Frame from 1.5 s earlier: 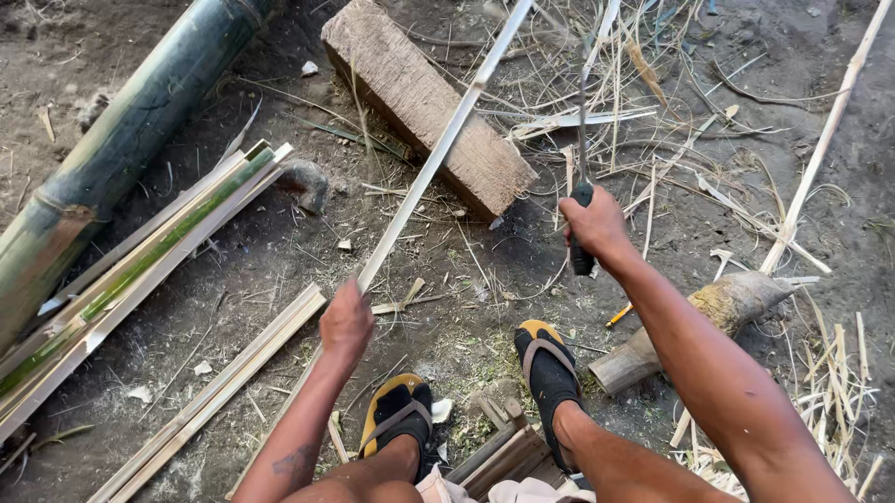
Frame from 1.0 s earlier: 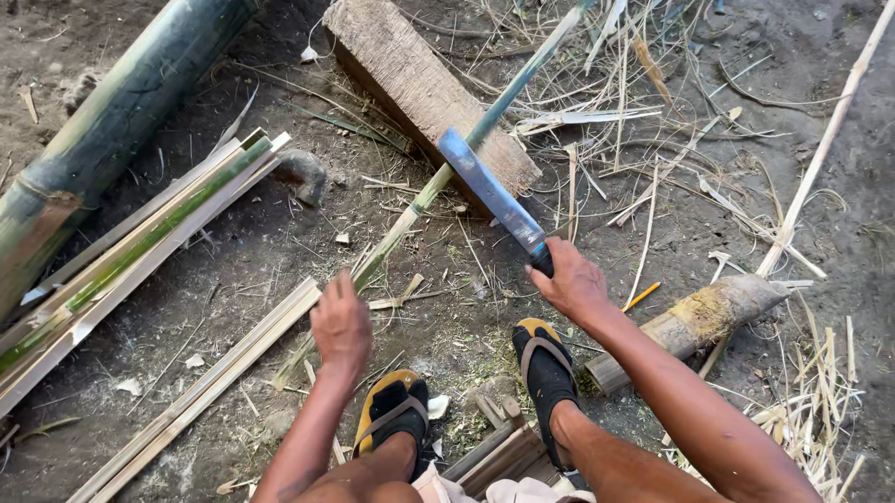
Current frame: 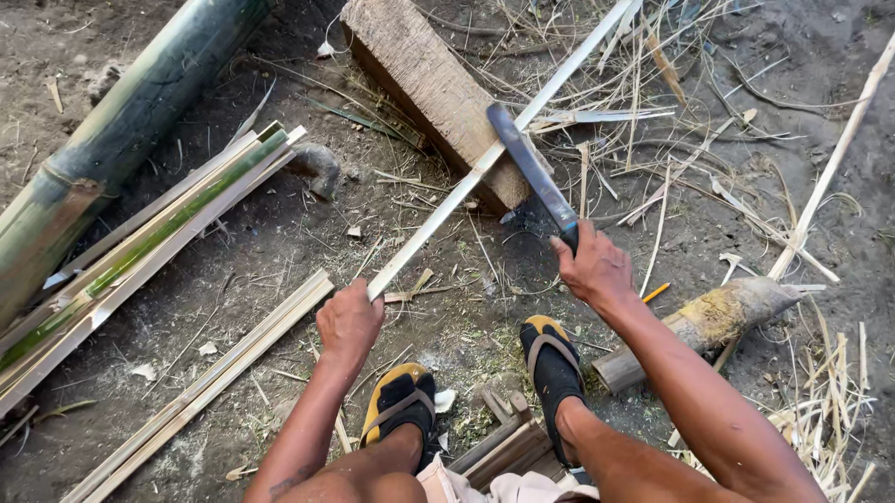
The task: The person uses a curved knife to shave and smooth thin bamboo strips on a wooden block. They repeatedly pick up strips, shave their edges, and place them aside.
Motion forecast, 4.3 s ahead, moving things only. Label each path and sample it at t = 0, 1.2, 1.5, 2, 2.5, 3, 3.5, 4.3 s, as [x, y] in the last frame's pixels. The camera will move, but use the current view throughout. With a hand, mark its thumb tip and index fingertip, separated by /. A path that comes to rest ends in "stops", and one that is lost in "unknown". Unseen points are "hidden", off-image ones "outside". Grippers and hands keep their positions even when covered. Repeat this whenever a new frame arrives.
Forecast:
curved knife with dark handle: [538, 179] [571, 159] [430, 261] [488, 203] [538, 174] [548, 169] [513, 177] [441, 243]
long thin bamboo strip: [492, 156] [504, 165] [525, 149] [511, 156] [503, 166] [461, 199] [437, 199] [454, 192]
left hand: [381, 296]/[366, 299] [323, 309]/[312, 308] [356, 271]/[350, 287] [353, 271]/[347, 288] [359, 280]/[343, 278] [342, 282]/[333, 284] [306, 296]/[302, 315] [352, 280]/[348, 292]
right hand: [552, 240]/[574, 236] [577, 218]/[603, 215] [497, 296]/[517, 281] [510, 274]/[535, 270] [554, 228]/[575, 227] [553, 231]/[573, 231] [541, 240]/[567, 239] [492, 304]/[509, 287]

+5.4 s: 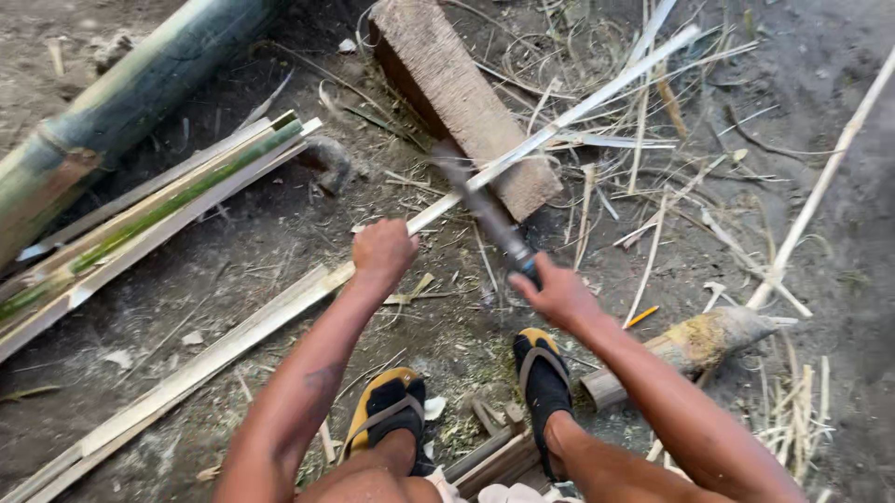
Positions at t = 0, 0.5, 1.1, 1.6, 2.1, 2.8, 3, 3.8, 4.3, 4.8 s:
curved knife with dark handle: [488, 217] [442, 254] [517, 199] [521, 201] [528, 190] [542, 184] [465, 243] [521, 196] [509, 197] [494, 230]
long thin bamboo strip: [399, 232] [347, 272] [330, 270] [330, 281] [319, 281] [315, 303] [324, 295] [303, 316] [293, 323] [298, 311]
long curled bamboo shaving: hidden hidden hidden hidden hidden [314, 249] [275, 236] [310, 312] [300, 323] [288, 320]
left hand: [419, 236]/[400, 237] [362, 275]/[350, 267] [328, 271]/[322, 279] [319, 288]/[310, 293] [316, 283]/[300, 291] [332, 296]/[322, 296] [327, 296]/[322, 307] [358, 280]/[354, 284] [343, 297]/[334, 299] [314, 302]/[310, 304]
right hand: [519, 275]/[541, 269] [515, 299]/[531, 280] [533, 262]/[556, 257] [540, 249]/[556, 254] [545, 250]/[567, 241] [552, 242]/[578, 240] [514, 291]/[532, 276] [536, 259]/[562, 254] [535, 259]/[561, 257] [553, 267]/[569, 252]

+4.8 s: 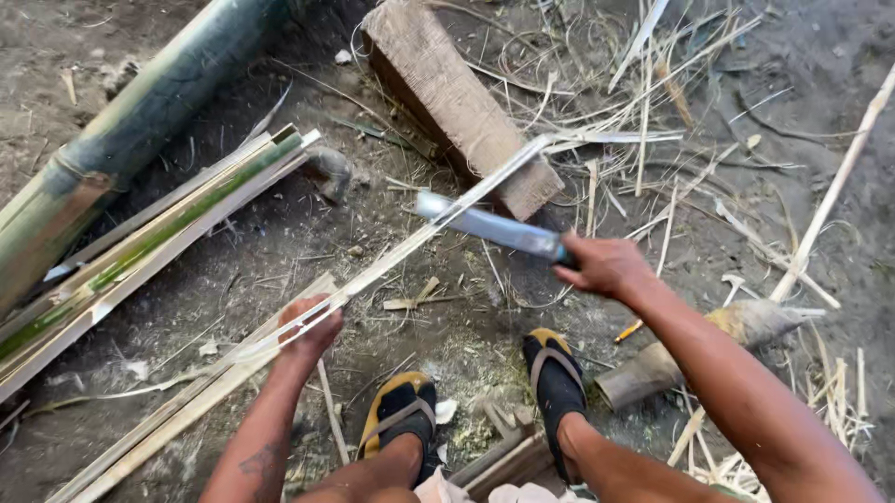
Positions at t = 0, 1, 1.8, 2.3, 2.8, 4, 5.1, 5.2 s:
curved knife with dark handle: [501, 231] [585, 236] [546, 272] [543, 239] [545, 255] [497, 241] [527, 203] [534, 197]
long thin bamboo strip: [310, 319] [310, 285] [310, 285] [295, 298] [470, 153] [541, 154] [505, 179] [509, 176]
long curled bamboo shaving: [301, 328] [468, 204] [792, 168] stops
left hand: [325, 309]/[322, 311] [492, 177]/[492, 181] [706, 196]/[644, 207] [308, 296]/[309, 280] [350, 245]/[340, 203] [425, 253]/[408, 244] [378, 286]/[369, 293] [368, 288]/[359, 294]
right hand: [562, 265]/[578, 249] [573, 312]/[577, 301] [539, 328]/[549, 330] [538, 303]/[548, 316] [540, 308]/[546, 322] [530, 293]/[557, 285] [552, 266]/[579, 259] [549, 260]/[575, 251]

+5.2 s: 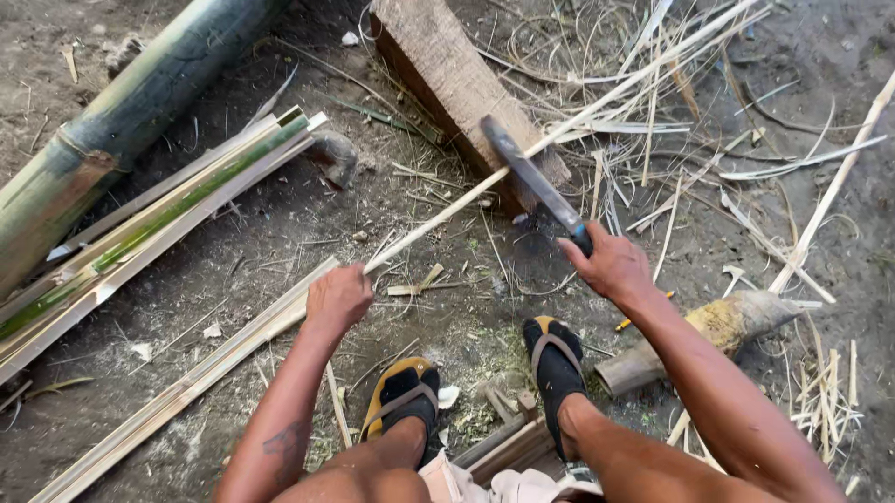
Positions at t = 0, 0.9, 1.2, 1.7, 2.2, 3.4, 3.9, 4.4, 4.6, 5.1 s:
curved knife with dark handle: [538, 186] [492, 219] [492, 219] [460, 255] [495, 211] [504, 191] [518, 174] [457, 246] [477, 231] [459, 247]
long thin bamboo strip: [515, 163] [517, 157] [507, 164] [490, 175] [487, 174] [495, 168] [476, 181] [489, 178] stops
left hand: [371, 275]/[361, 280] [420, 255]/[405, 277] [418, 259]/[403, 280] [374, 284]/[363, 302] [348, 297]/[343, 310] [391, 270]/[380, 288] [345, 299]/[338, 325] [400, 258]/[398, 270] [402, 261]/[395, 275] [381, 273]/[371, 290]
right hand: [553, 249]/[578, 241] [521, 281]/[544, 272] [522, 286]/[544, 278] [520, 282]/[540, 266] [543, 259]/[566, 246] [540, 245]/[561, 242] [557, 231]/[578, 223] [508, 290]/[526, 271] [520, 282]/[541, 272] [517, 284]/[538, 277]

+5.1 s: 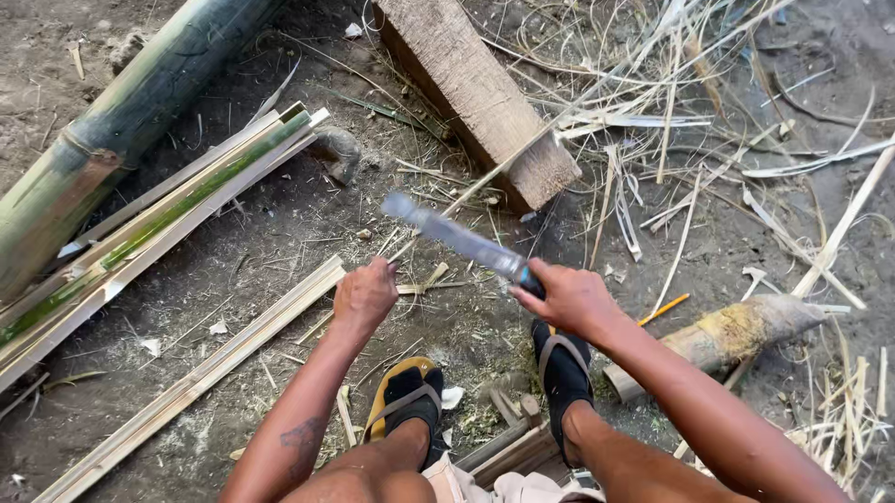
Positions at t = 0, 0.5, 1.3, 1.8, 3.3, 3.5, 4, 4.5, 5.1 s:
curved knife with dark handle: [466, 245] [557, 142] [474, 235] [456, 265] [605, 127] [493, 215] [538, 185] [633, 124] [480, 234]
long thin bamboo strip: [492, 173] [494, 169] [440, 218] [435, 227] [358, 272] [371, 273] [352, 280] [343, 288] [417, 248]
left hand: [388, 269]/[378, 286] [413, 231]/[395, 243] [402, 255]/[388, 273] [384, 269]/[372, 288] [354, 284]/[344, 296] [414, 244]/[405, 250] [375, 269]/[375, 276] [331, 301]/[316, 311] [438, 239]/[425, 256]
right hand: [525, 283]/[548, 276] [571, 203]/[595, 199] [532, 275]/[551, 259] [520, 295]/[535, 272] [616, 189]/[644, 186] [528, 268]/[550, 258] [567, 249]/[590, 241] [635, 191]/[660, 196] [523, 291]/[542, 276]

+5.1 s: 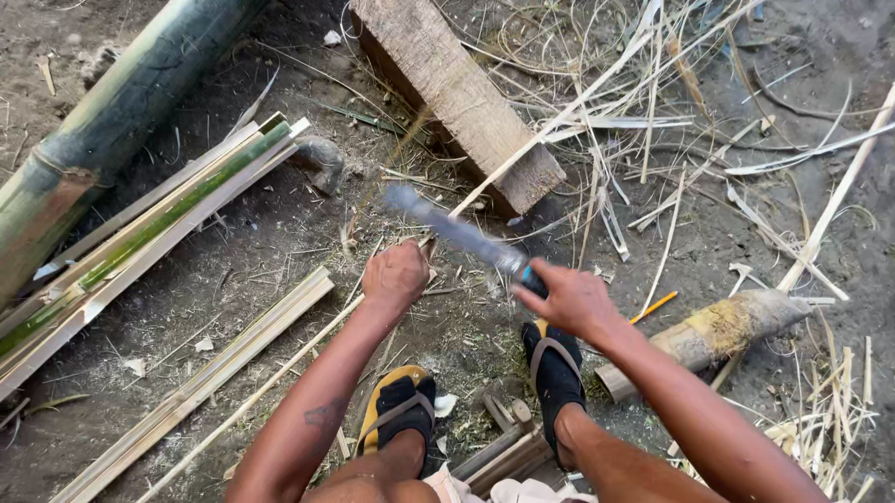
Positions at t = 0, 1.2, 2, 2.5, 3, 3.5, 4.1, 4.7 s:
curved knife with dark handle: [468, 239] [569, 141] [455, 247] [539, 165] [613, 129] [629, 112] [538, 212] [550, 242]
long thin bamboo strip: [406, 254] [350, 287] [408, 253] [403, 257] [369, 278] [360, 287] [356, 299] [292, 264]
thin bamboo sliver: hidden [378, 156] [378, 156] [378, 156] [378, 156] [378, 156] [338, 202] [403, 181]
left hand: [427, 244]/[414, 262] [351, 289]/[344, 299] [409, 262]/[404, 279] [386, 283]/[378, 294] [343, 310]/[338, 317] [348, 306]/[340, 318] [341, 221]/[331, 219] [406, 306]/[386, 295]
right hand: [513, 295]/[531, 279] [588, 199]/[615, 194] [505, 293]/[526, 276] [556, 239]/[581, 239] [614, 188]/[642, 182] [632, 174]/[659, 183] [558, 277]/[574, 270] [550, 288]/[556, 299]

